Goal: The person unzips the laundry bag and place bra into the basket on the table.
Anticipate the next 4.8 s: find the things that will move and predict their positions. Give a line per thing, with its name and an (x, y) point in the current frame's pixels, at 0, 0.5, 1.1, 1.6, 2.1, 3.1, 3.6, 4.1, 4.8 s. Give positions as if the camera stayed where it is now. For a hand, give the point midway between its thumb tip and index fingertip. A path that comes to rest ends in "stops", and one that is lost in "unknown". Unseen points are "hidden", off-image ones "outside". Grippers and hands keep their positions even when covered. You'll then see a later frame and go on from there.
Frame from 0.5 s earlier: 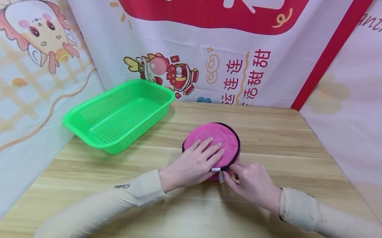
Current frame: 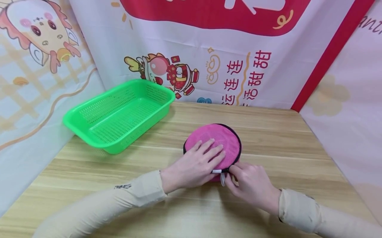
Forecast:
left hand: (219, 164) (217, 165) (211, 160) (212, 157) (210, 155) (207, 153) stops
right hand: (227, 177) (225, 176) (222, 171) (219, 167) (218, 165) (219, 165) (213, 157) (212, 157) (216, 157)

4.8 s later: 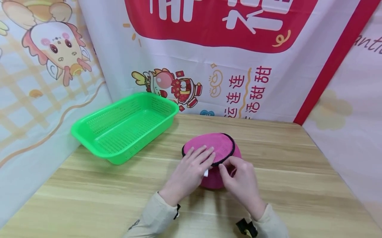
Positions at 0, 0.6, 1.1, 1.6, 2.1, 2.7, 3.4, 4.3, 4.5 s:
right hand: (218, 167) (220, 168) (211, 170) (212, 172) (215, 173) (220, 170) (213, 172) stops

